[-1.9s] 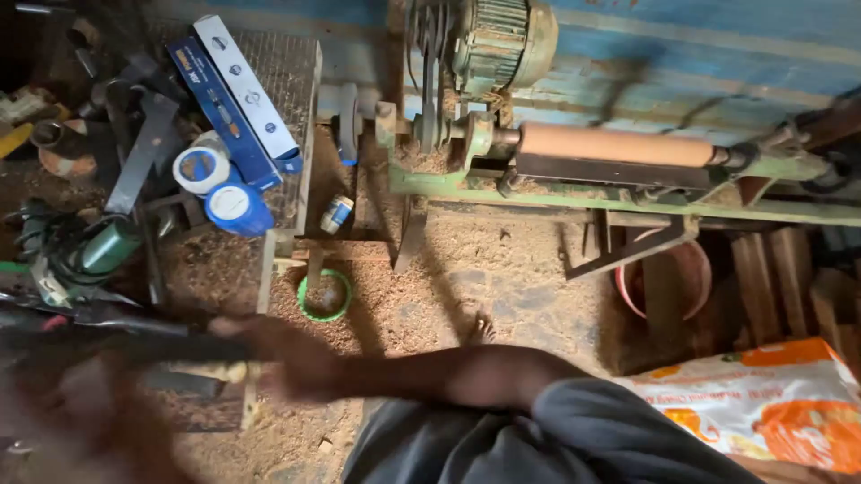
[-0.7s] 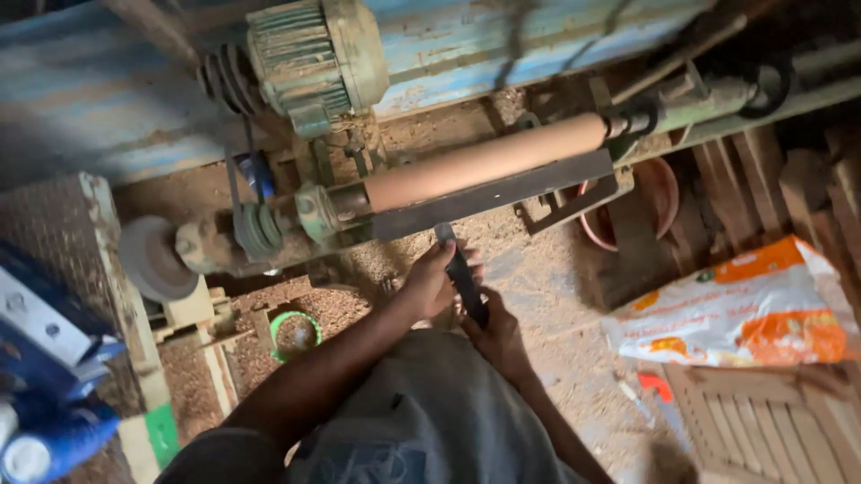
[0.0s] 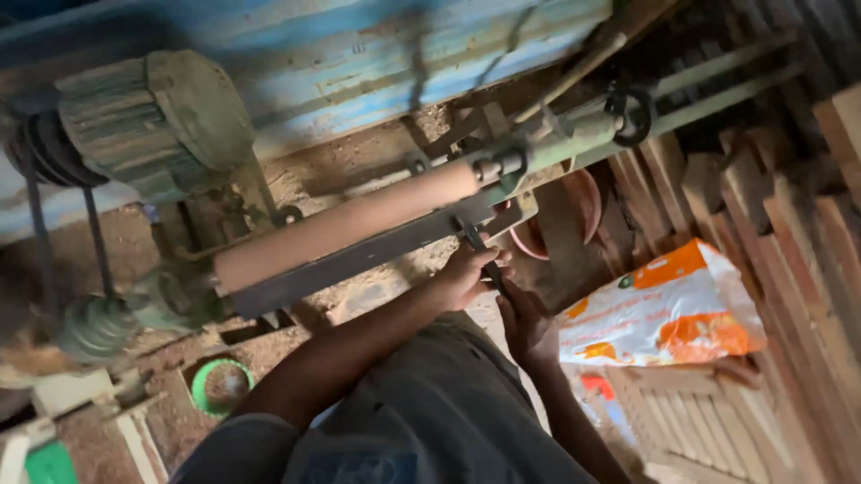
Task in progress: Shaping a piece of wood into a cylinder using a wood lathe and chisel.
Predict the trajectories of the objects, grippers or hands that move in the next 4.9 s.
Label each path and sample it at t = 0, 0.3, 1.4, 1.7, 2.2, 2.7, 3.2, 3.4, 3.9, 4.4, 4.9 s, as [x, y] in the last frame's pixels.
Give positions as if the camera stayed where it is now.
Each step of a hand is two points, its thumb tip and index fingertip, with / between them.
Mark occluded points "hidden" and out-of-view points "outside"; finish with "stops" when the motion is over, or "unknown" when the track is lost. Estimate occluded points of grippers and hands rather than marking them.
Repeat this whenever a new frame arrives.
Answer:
dark flat turning chisel: [490, 266] [522, 242] [514, 233] [511, 234] [508, 234] [500, 238] [495, 239] [493, 240] [486, 240] [478, 265] [472, 268]
left hand: [495, 247]/[492, 237] [516, 226]/[514, 223] [504, 215]/[510, 223] [500, 217]/[505, 223] [497, 217]/[498, 223] [488, 217]/[494, 225] [483, 222]/[490, 228] [482, 220]/[490, 227] [472, 222]/[479, 225] [461, 237]/[465, 245] [456, 245]/[459, 252]
right hand: [501, 297]/[506, 276] [540, 268]/[539, 246] [538, 255]/[531, 236] [537, 256]/[530, 237] [531, 257]/[520, 236] [524, 261]/[515, 239] [516, 263]/[508, 244] [515, 262]/[504, 242] [506, 260]/[496, 243] [661, 42]/[662, 49] [617, 54]/[618, 66]

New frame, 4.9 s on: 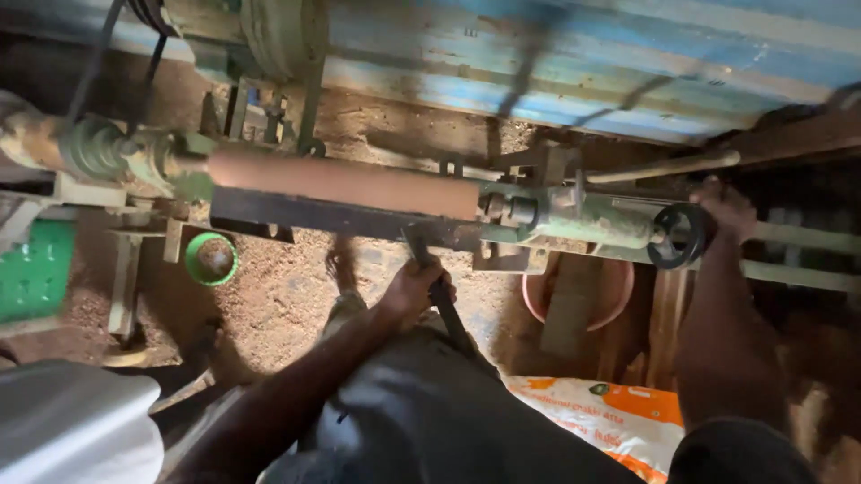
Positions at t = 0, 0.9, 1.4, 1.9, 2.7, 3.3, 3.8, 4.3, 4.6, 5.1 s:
dark flat turning chisel: [441, 293] [468, 284] [456, 283] [443, 279] [426, 277] [425, 273] [420, 266] [418, 264] [413, 264] [404, 263]
left hand: [440, 265]/[439, 272] [476, 260]/[477, 266] [467, 251]/[467, 263] [457, 249]/[456, 261] [442, 249]/[439, 263] [440, 239]/[445, 252] [435, 236]/[432, 245] [433, 237]/[431, 245] [427, 235]/[427, 240] [418, 230]/[419, 247]
right hand: [723, 178]/[718, 190] [466, 319]/[470, 294] [450, 315]/[456, 286] [435, 311]/[440, 285] [421, 307]/[430, 284] [416, 302]/[425, 279] [408, 299]/[415, 267] [403, 293]/[411, 271] [398, 295]/[404, 267] [392, 293]/[397, 268]

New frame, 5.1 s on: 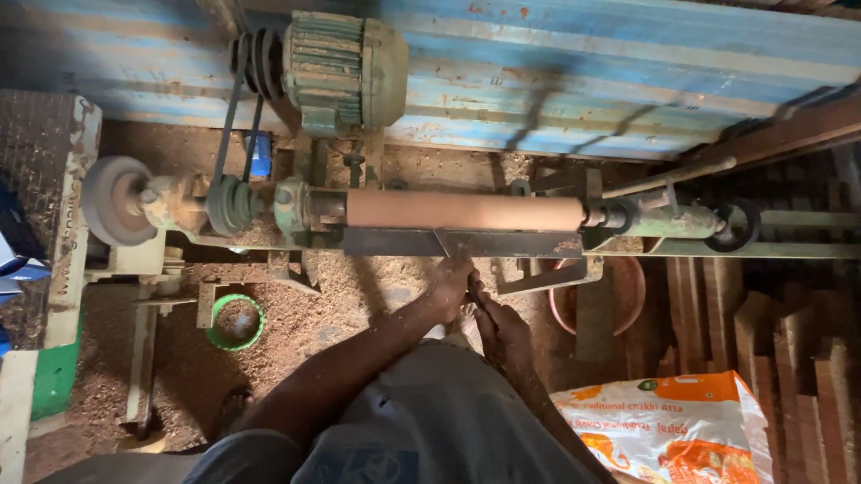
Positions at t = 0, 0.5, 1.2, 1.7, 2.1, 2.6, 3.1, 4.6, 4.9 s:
dark flat turning chisel: [472, 286] [468, 286] [463, 286] [460, 288] [454, 289] [444, 290] [439, 290] [426, 291] [421, 291]
left hand: [470, 257]/[473, 272] [469, 262]/[470, 266] [462, 260]/[466, 271] [460, 260]/[463, 268] [453, 265]/[455, 272] [444, 263]/[444, 276] [439, 260]/[439, 276] [427, 264]/[429, 275] [423, 261]/[422, 271]
right hand: [479, 312]/[478, 288] [473, 311]/[473, 291] [469, 310]/[469, 292] [464, 313]/[466, 291] [460, 315]/[459, 293] [450, 317]/[452, 294] [441, 315]/[442, 292] [426, 315]/[427, 294] [421, 314]/[424, 293]

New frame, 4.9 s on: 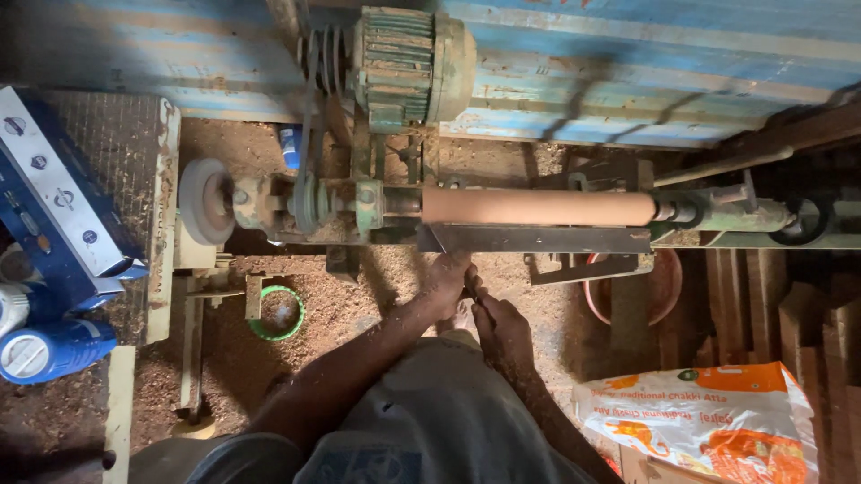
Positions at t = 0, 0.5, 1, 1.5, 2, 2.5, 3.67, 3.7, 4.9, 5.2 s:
dark flat turning chisel: [471, 284] [465, 282] [462, 281] [508, 303] [611, 294] [627, 288] [616, 281] [616, 281] [607, 283] [609, 283]
left hand: [470, 253]/[468, 263] [462, 252]/[463, 261] [460, 249]/[461, 265] [509, 265]/[510, 278] [613, 278]/[611, 290] [612, 264]/[612, 272] [600, 256]/[602, 267] stops
right hand: [476, 307]/[478, 287] [470, 306]/[471, 287] [466, 305]/[465, 286] [508, 323]/[512, 305] [626, 323]/[630, 306] [653, 309]/[648, 286] [643, 307]/[640, 284] [645, 306]/[641, 283] [628, 307]/[625, 287] [632, 306]/[628, 282]

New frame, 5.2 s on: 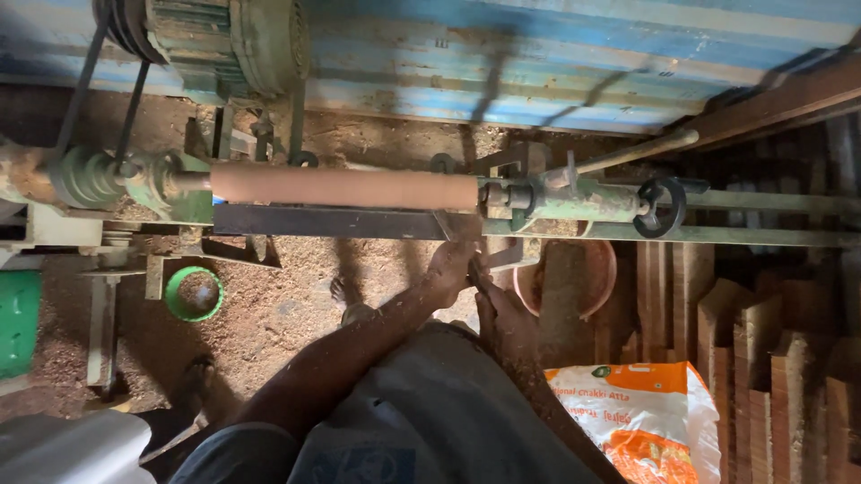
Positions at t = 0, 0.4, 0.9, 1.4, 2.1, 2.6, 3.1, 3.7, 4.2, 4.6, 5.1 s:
dark flat turning chisel: [475, 272] [472, 272] [469, 271] [464, 269] [457, 267] [456, 267] [452, 268] [447, 267] [444, 268] [440, 268] [437, 268]
left hand: [475, 245]/[480, 253] [468, 245]/[474, 251] [469, 243]/[473, 251] [464, 238]/[468, 253] [457, 241]/[462, 251] [454, 241]/[459, 249] [454, 241]/[459, 250] [453, 245]/[456, 255] [440, 237]/[451, 256] [439, 236]/[445, 253] [439, 246]/[447, 256]
right hand: [480, 297]/[481, 271] [477, 297]/[476, 266] [472, 296]/[471, 263] [468, 292]/[467, 264] [463, 292]/[463, 266] [458, 291]/[459, 260] [456, 292]/[453, 260] [445, 292]/[442, 260] [445, 291]/[444, 266] [440, 292]/[440, 269] [431, 289]/[429, 255]

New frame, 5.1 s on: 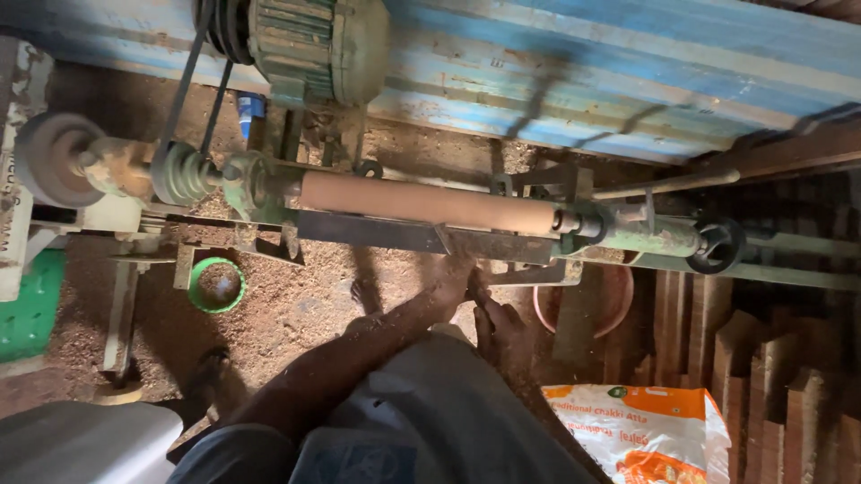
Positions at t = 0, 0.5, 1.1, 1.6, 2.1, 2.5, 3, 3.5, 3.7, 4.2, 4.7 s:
dark flat turning chisel: [475, 285] [472, 285] [467, 286] [466, 289] [464, 288] [459, 287] [459, 285] [454, 283] [454, 282] [449, 282] [446, 279]
left hand: [472, 262]/[479, 272] [475, 265]/[478, 275] [466, 258]/[475, 269] [465, 266]/[477, 274] [462, 263]/[468, 277] [463, 256]/[467, 271] [453, 266]/[462, 276] [458, 260]/[463, 270] [456, 258]/[463, 272] [451, 257]/[456, 264] [430, 262]/[447, 262]
right hand: [477, 308]/[478, 274] [474, 310]/[472, 277] [470, 311]/[472, 283] [466, 315]/[467, 289] [464, 315]/[464, 288] [463, 313]/[463, 291] [460, 311]/[460, 287] [456, 311]/[455, 288] [456, 312]/[455, 286] [450, 311]/[450, 289] [451, 311]/[453, 293]

